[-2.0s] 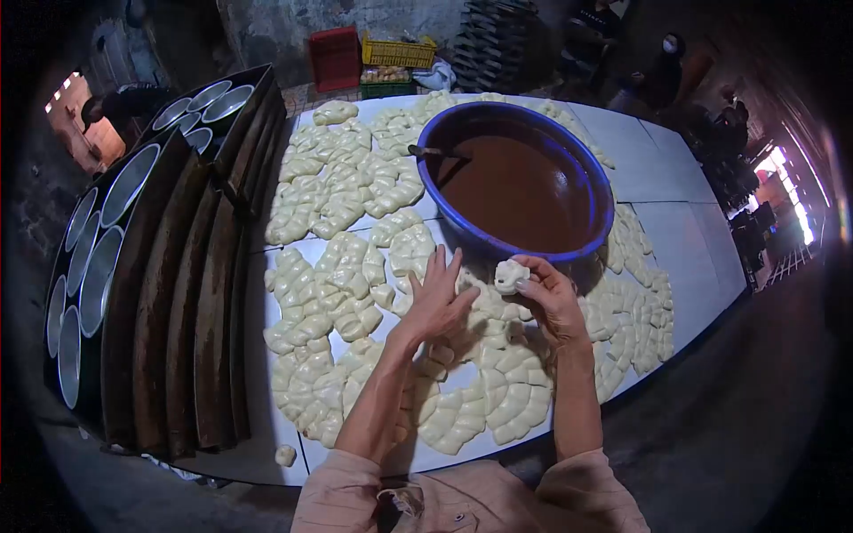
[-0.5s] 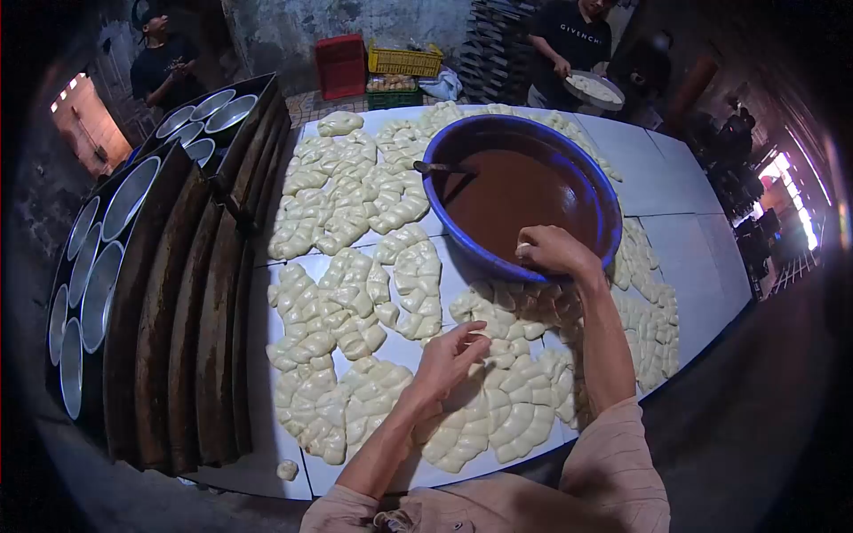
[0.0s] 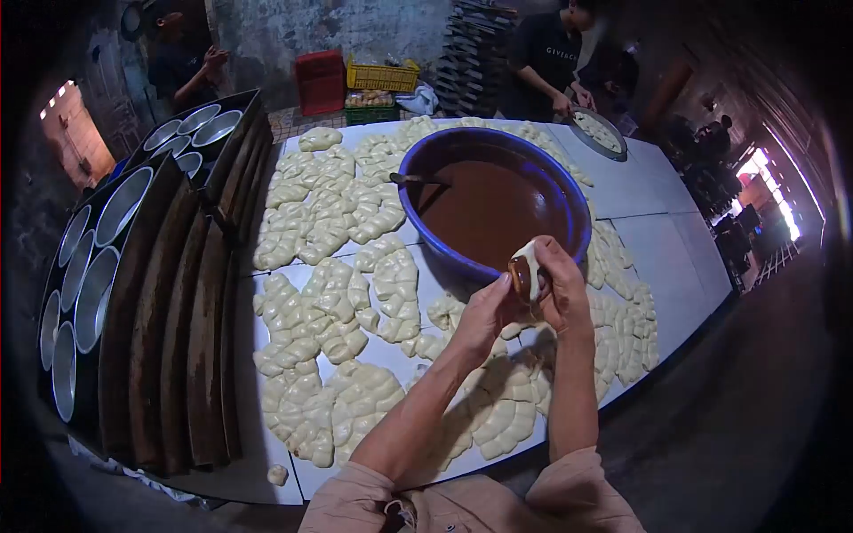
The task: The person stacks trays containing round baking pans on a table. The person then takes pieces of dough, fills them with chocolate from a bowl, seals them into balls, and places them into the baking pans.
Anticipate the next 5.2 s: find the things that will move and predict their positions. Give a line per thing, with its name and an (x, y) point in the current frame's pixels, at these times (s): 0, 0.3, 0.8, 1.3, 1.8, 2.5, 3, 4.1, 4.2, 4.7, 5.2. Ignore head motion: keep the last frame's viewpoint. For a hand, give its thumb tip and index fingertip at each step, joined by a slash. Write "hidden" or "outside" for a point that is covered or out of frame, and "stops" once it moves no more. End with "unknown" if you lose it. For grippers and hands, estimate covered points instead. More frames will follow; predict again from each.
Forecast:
chocolate-filled dough piece: (525, 272) (515, 296) (485, 323) (472, 339) (415, 360) (422, 372) (390, 407) hidden hidden hidden hidden
small dough ball: (277, 474) (277, 474) (277, 474) (277, 474) (277, 474) (277, 474) (277, 474) (277, 474) (277, 474) (271, 458) (277, 473)
bunch of filled dough balls: hidden hidden hidden hidden (420, 386) (421, 385) (385, 415) (278, 488) (275, 491) (284, 490) (277, 490)
left hand: (506, 278)/(527, 274) (490, 292)/(496, 289) (482, 305)/(484, 300) (470, 336)/(477, 324) (389, 349)/(386, 340) (413, 381)/(408, 364) (389, 420)/(379, 393) (294, 494)/(278, 484) (298, 496)/(277, 484) (309, 495)/(274, 485) (304, 487)/(260, 471)
right hand: (541, 243)/(534, 245) (517, 315)/(530, 281) (490, 331)/(487, 312) (480, 321)/(484, 317) (423, 364)/(419, 346) (433, 393)/(427, 363) (408, 420)/(400, 400) (297, 480)/(288, 468) (286, 480)/(275, 467) (269, 462)/(263, 454) (274, 473)/(270, 466)

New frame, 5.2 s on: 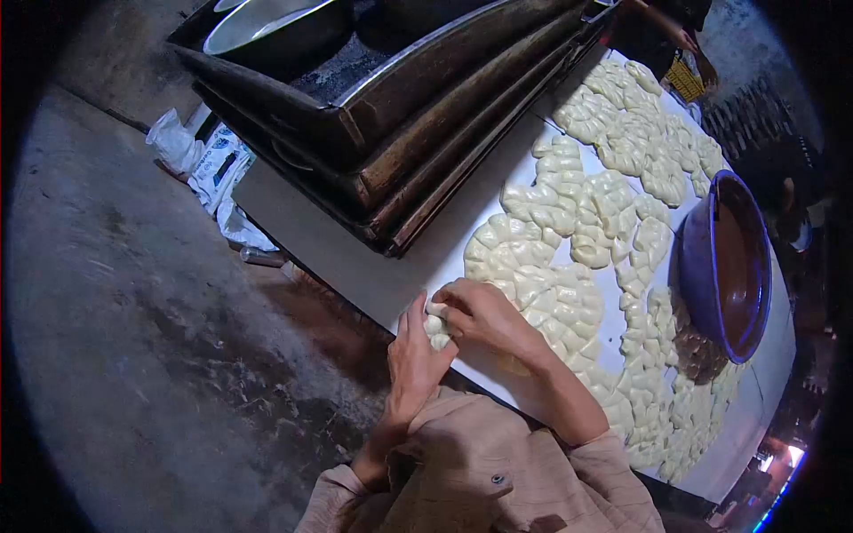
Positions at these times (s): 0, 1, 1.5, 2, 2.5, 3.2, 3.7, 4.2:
bunch of filled dough balls: (437, 329) hidden hidden hidden hidden (422, 312) stops
chocolate-filled dough piece: hidden hidden hidden hidden hidden hidden (637, 274) (657, 281)
left hand: (452, 342)/(421, 292) (414, 308)/(418, 281) (241, 263)/(246, 212) outside outside (194, 8)/outside (625, 321)/(636, 284) (655, 292)/(651, 281)
right hand: (449, 310)/(443, 297) (421, 300)/(420, 290) (426, 295)/(427, 290) (394, 267)/(412, 253) (392, 237)/(412, 230) (505, 305)/(514, 298) (634, 285)/(641, 277) (675, 282)/(674, 276)

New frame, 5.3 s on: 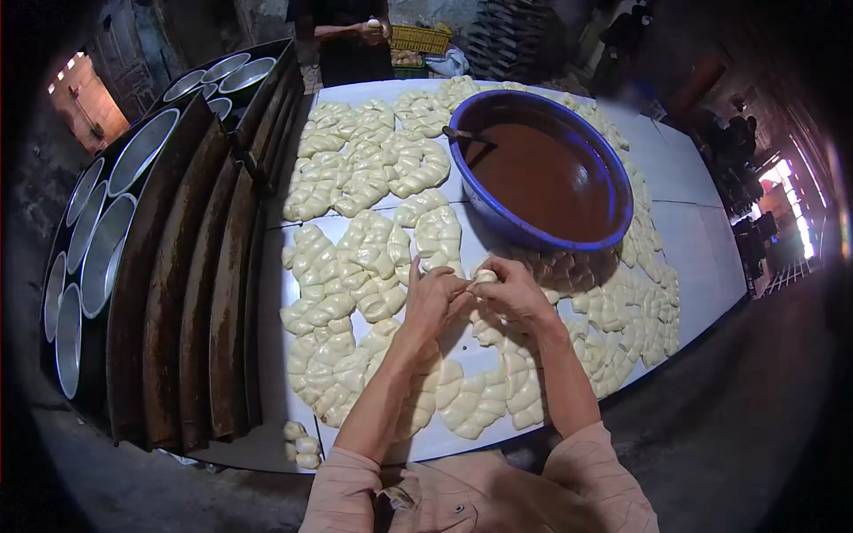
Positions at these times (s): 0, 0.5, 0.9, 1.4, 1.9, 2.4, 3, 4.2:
chocolate-filled dough piece: (484, 278) (493, 286) (507, 279) (553, 248) (538, 223) (542, 236) (450, 292) (391, 381)
left hand: (470, 300)/(468, 285) (494, 301)/(481, 284) (494, 283)/(477, 248) (549, 293)/(529, 260) (504, 294)/(498, 283) (525, 253)/(535, 248) (445, 297)/(441, 282) (378, 381)/(381, 372)
right hand: (477, 290)/(478, 285) (504, 291)/(495, 279) (508, 296)/(514, 270) (577, 227)/(567, 222) (538, 226)/(539, 225) (551, 208)/(543, 213) (457, 309)/(458, 286) (390, 374)/(389, 366)

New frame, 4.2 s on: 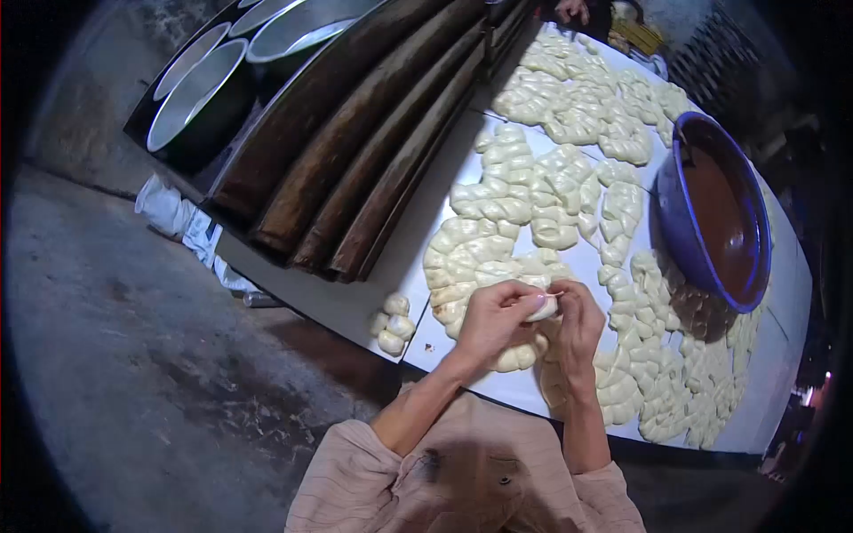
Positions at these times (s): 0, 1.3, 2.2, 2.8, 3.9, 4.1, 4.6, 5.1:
chocolate-filled dough piece: hidden (593, 226) (599, 258) (643, 301) (707, 249) (715, 245) (655, 281) (598, 266)
left hand: (540, 300)/(543, 293) (466, 298)/(465, 271) (564, 254)/(569, 238) (635, 303)/(628, 284) (654, 326)/(650, 305) (662, 319)/(657, 301) (640, 269)/(645, 275) (602, 267)/(598, 254)
right hand: (552, 300)/(554, 293) (586, 249)/(595, 245) (595, 260)/(595, 252) (648, 301)/(646, 291) (706, 248)/(703, 250) (719, 236)/(715, 240) (677, 273)/(674, 263) (596, 281)/(596, 266)

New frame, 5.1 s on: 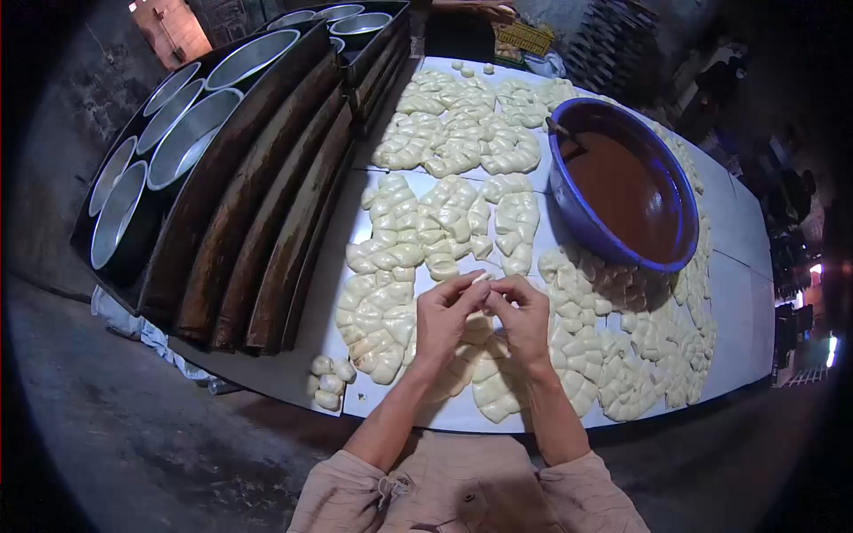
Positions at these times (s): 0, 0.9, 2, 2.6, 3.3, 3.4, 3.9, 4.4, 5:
bunch of filled dough balls: (328, 381) (328, 381) (331, 381) (190, 398) (126, 233) stops
chocolate-filled dough piece: (481, 285) (381, 371) hidden hidden hidden hidden hidden hidden hidden
left hand: (483, 286)/(481, 274) (375, 366)/(383, 359) (343, 403)/(318, 361) (171, 434)/(139, 386) (99, 247)/(102, 208) (105, 257)/(112, 235) (87, 203)/(91, 194) (118, 180)/(127, 165) (106, 211)/(113, 177)
right hand: (485, 299)/(483, 286) (390, 374)/(386, 355) (335, 391)/(329, 362) (217, 415)/(198, 360) (139, 182)/(145, 176) (137, 201)/(144, 195) (117, 158)/(125, 154) (126, 145)/(130, 145) (127, 176)/(125, 169)

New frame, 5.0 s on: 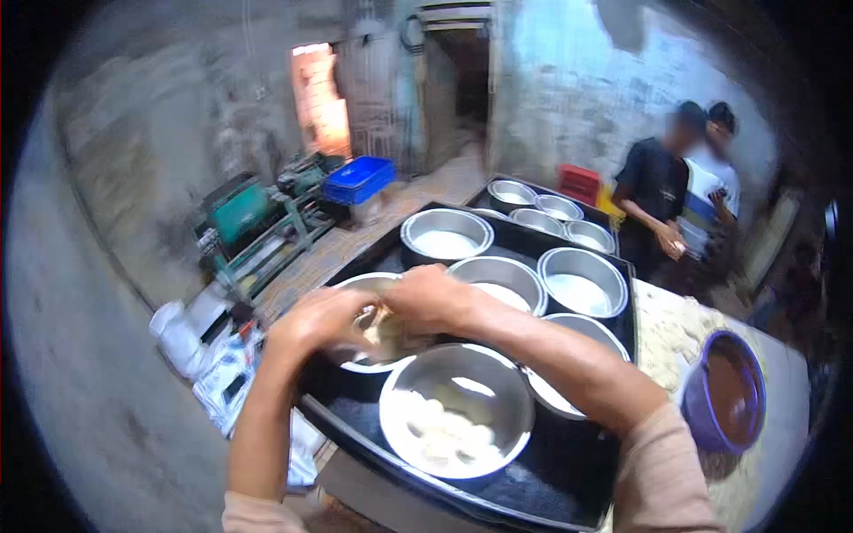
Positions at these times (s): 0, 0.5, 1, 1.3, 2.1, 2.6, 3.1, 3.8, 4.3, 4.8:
plain dough piece: hidden hidden (621, 463) (621, 463) (636, 454) (641, 457) (644, 458) (678, 462) (669, 466) (701, 466)
left hand: (371, 354)/(376, 307) (358, 342)/(364, 316) unknown
right hand: (409, 324)/(397, 308) (567, 338)/(564, 329) unknown

